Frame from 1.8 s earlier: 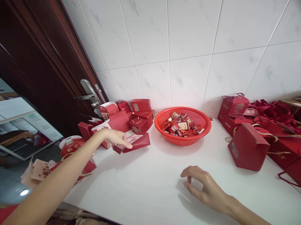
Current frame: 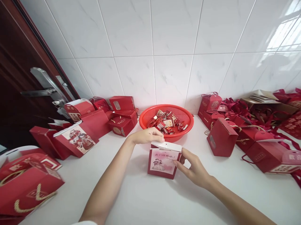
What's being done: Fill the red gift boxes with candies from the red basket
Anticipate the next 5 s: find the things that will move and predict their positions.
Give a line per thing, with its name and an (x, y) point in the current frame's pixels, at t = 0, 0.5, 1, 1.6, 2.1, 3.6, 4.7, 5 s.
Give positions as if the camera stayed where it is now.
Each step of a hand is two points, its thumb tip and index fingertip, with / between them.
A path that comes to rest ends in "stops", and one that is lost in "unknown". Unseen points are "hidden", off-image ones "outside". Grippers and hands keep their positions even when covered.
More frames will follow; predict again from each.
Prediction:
beige snack packet: (160, 113) (160, 113) (161, 113) (169, 107) (174, 109) (179, 112) (181, 111) (182, 111)
cream snack packet with dark red border: (168, 123) (168, 123) (168, 123) (168, 123) (168, 123) (167, 109) (174, 110) (176, 109)
left hand: (168, 143)/(155, 145) (164, 143)/(161, 148) (161, 114)/(163, 112) (167, 108)/(166, 109) (175, 110)/(175, 112) (167, 109)/(168, 110) (171, 110)/(172, 110) (171, 128)/(170, 126)
right hand: (175, 160)/(177, 162) (176, 123)/(178, 128) (169, 113)/(170, 117) (172, 111)/(173, 113) (174, 107)/(173, 110) (177, 108)/(177, 109) (178, 107)/(179, 108) (180, 106)/(182, 108)

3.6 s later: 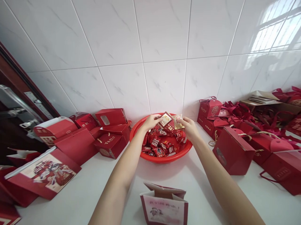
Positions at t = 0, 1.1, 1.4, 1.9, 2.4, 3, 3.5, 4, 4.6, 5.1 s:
red gift bag with pink wedding picture: (165, 206) (165, 206) (165, 206) (165, 206) (165, 206) (166, 211) (164, 175) (162, 175) (162, 178) (162, 178)
beige snack packet: (178, 122) (181, 121) (182, 121) (182, 121) (201, 119) (199, 131) (192, 136) (180, 146) (165, 151) (165, 156)
cream snack packet with dark red border: (165, 119) (173, 121) (175, 119) (175, 121) (186, 122) (182, 138) (179, 142) (168, 150) (158, 155) (153, 159)
small red and gold candy: hidden hidden hidden (167, 131) (164, 177) hidden hidden hidden hidden hidden
left hand: (165, 120)/(165, 120) (169, 121)/(170, 120) (171, 142)/(170, 139) (168, 138)/(171, 133) (163, 192)/(167, 168) (165, 190)/(165, 191) (164, 163)/(168, 160) (154, 155)/(159, 156) (158, 169)/(163, 157) (154, 171)/(161, 158)
right hand: (176, 119)/(176, 119) (177, 118)/(178, 119) (180, 117)/(181, 118) (181, 116)/(182, 118) (198, 114)/(194, 113) (195, 125)/(192, 123) (188, 134)/(189, 130) (176, 148)/(180, 140) (163, 151)/(164, 147) (165, 157)/(165, 154)

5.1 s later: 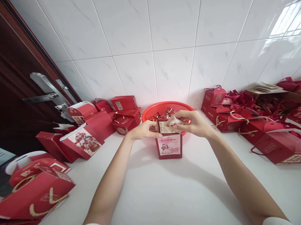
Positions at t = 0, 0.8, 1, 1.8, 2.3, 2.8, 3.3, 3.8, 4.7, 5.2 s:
beige snack packet: (173, 124) (173, 128) (174, 125) (169, 123) (165, 129) (165, 129) (165, 130) (167, 130) hidden hidden
cream snack packet with dark red border: (164, 128) (165, 133) (165, 132) (169, 135) (169, 135) (169, 135) (169, 135) (169, 135) hidden hidden
right hand: (173, 126)/(173, 125) (174, 130)/(172, 130) (173, 128)/(171, 127) (171, 125)/(168, 123) (170, 132)/(169, 130) (172, 132)/(175, 132) (178, 130)/(178, 133) (178, 130)/(176, 133) (170, 130)/(170, 136) (173, 131)/(168, 135)

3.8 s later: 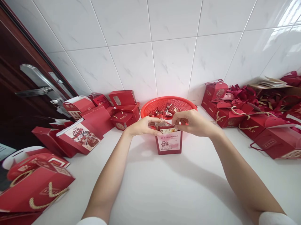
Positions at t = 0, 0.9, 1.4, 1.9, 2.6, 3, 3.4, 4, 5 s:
red gift bag with pink wedding picture: (169, 141) (169, 141) (169, 141) (170, 135) (172, 126) (169, 121) (172, 124) (175, 128) (215, 101)
left hand: (164, 136)/(169, 126) (163, 136)/(170, 125) (162, 136)/(170, 123) (167, 122)/(168, 110) (164, 110)/(158, 99) (166, 112)/(152, 95) (167, 112)/(157, 100) (167, 113)/(165, 114) (166, 114)/(163, 111)
right hand: (178, 126)/(175, 128) (169, 125)/(169, 131) (172, 126)/(167, 130) (179, 127)/(177, 123) (184, 106)/(177, 102) (168, 115)/(171, 94) (177, 111)/(172, 108) (183, 102)/(176, 113) (237, 85)/(237, 86)

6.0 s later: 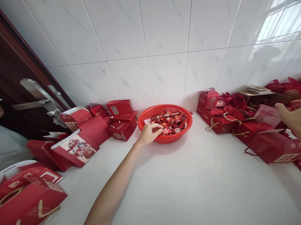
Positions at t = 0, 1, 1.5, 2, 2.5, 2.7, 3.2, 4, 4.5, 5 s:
red gift box with rope handles: (35, 201) (35, 201) (39, 208) (95, 195) (97, 193) (125, 182) (181, 165) (177, 166) (172, 161) (172, 164)
left hand: (162, 130)/(164, 130) (86, 145)/(88, 142) (44, 205)/(65, 188) (114, 175)/(119, 158) (113, 165)/(107, 174) (134, 155)/(127, 168) (177, 152)/(176, 142) (155, 156)/(167, 151) (175, 174)/(166, 145) (176, 184)/(167, 142)
right hand: (272, 105)/(286, 104) (185, 165)/(182, 169) (185, 168)/(182, 174) (186, 166)/(183, 171) (184, 169)/(182, 175) (184, 169)/(179, 168) (192, 173)/(182, 158) (193, 158)/(192, 159) (186, 164)/(182, 153) (185, 167)/(179, 153)

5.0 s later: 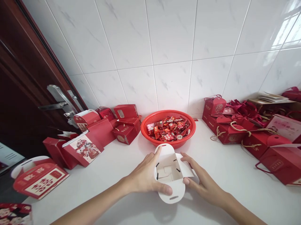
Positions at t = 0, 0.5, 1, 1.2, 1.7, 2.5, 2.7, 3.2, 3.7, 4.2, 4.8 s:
red patterned candy packet: hidden hidden hidden hidden (173, 118) (180, 117) (178, 117) (176, 121) (179, 135) (174, 136) (170, 173)
red candy with white label: hidden hidden hidden hidden hidden (167, 122) (169, 120) (168, 129) (171, 151) (164, 174) (164, 174)
small orange-red candy: hidden hidden hidden hidden hidden hidden (165, 117) (163, 123) (171, 175) (171, 175) hidden
left hand: (173, 195)/(167, 148) (173, 189)/(167, 149) (166, 140)/(162, 141) (167, 142)/(163, 137) (175, 118)/(175, 121) (168, 121)/(170, 118) (168, 118)/(170, 115) (167, 126)/(168, 121) (162, 154)/(166, 154) (160, 168)/(168, 153) (155, 173)/(166, 148)
right hand: (184, 177)/(179, 162) (185, 172)/(180, 159) (195, 154)/(188, 149) (194, 150)/(191, 146) (174, 123)/(175, 117) (175, 115)/(175, 116) (173, 116)/(174, 117) (168, 126)/(173, 120) (171, 145)/(173, 140) (168, 139)/(172, 140) (172, 146)/(173, 149)

